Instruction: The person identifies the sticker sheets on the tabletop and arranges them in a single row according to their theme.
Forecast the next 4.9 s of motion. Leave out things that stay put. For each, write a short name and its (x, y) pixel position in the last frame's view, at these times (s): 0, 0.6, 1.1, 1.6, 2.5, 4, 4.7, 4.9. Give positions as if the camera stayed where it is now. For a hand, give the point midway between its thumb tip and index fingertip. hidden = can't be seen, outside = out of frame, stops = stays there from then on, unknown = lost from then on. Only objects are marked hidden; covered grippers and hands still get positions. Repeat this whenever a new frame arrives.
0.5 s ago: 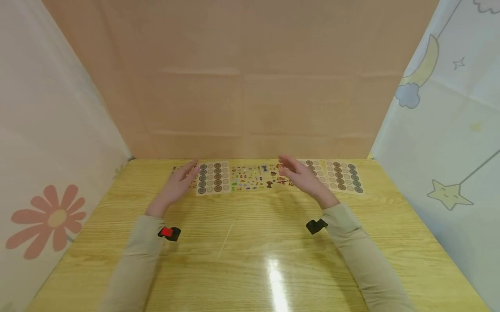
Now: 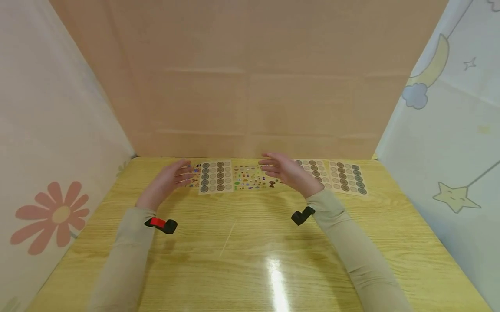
kraft sheet of round stickers: (216, 177) (216, 177) (216, 177) (216, 177) (217, 175) (209, 192) (200, 211) (195, 217)
left hand: (189, 161) (191, 161) (192, 162) (191, 166) (195, 167) (193, 187) (183, 209) (179, 217)
right hand: (269, 154) (251, 159) (248, 163) unknown

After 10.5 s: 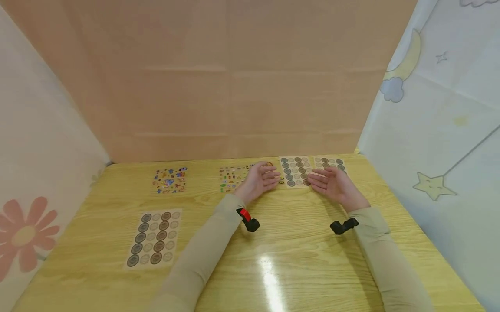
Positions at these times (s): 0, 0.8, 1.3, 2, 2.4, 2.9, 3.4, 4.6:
left hand: (276, 165) (284, 164) (286, 159) (286, 159) (283, 159) (286, 159) (289, 163) (279, 173)
right hand: (323, 169) (324, 159) (327, 158) (327, 158) (327, 158) (329, 159) (328, 161) (311, 169)

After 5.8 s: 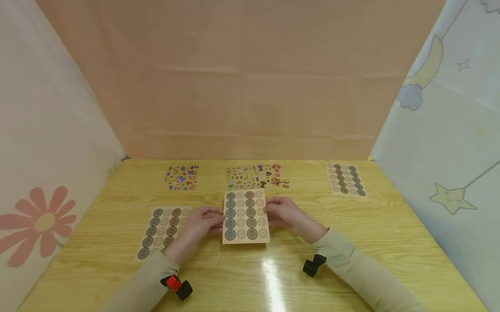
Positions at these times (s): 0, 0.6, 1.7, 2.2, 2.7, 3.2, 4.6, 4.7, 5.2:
kraft sheet of round stickers: (246, 216) (220, 232) (213, 231) (210, 231) stops
left hand: (226, 217) (200, 234) (187, 230) (183, 229) (182, 228) (183, 228) (219, 221) (228, 217) (279, 205)
right hand: (267, 209) (244, 227) (237, 226) (236, 225) (237, 224) (237, 225) (256, 213) (261, 210) (308, 196)

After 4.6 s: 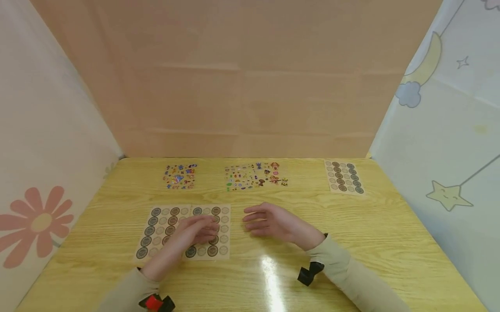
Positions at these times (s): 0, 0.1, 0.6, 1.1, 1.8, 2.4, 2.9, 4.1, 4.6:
kraft sheet of round stickers: (344, 177) (344, 177) (344, 177) (344, 177) (344, 177) (344, 177) (344, 177) (335, 182) (330, 189)
left hand: (216, 220) (226, 216) (277, 204) (308, 196) (327, 179) (328, 176) (329, 176) (321, 178) unknown
right hand: (254, 212) (259, 209) (307, 194) (367, 188) (381, 181) (379, 176) (374, 179) (368, 180) (354, 188)

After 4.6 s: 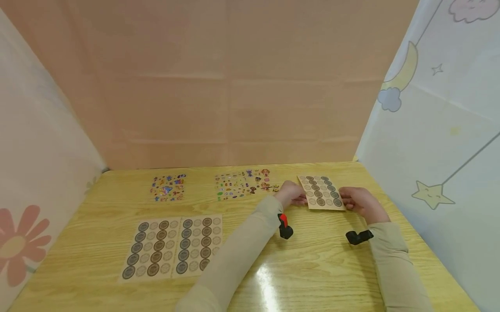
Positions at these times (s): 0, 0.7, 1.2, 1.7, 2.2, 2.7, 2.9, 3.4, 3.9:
kraft sheet of round stickers: (322, 192) (315, 188) (297, 188) (275, 201) (260, 222) (251, 235) (250, 235) stops
right hand: (344, 191) (337, 189) (319, 192) (297, 201) (281, 221) (273, 231) stops

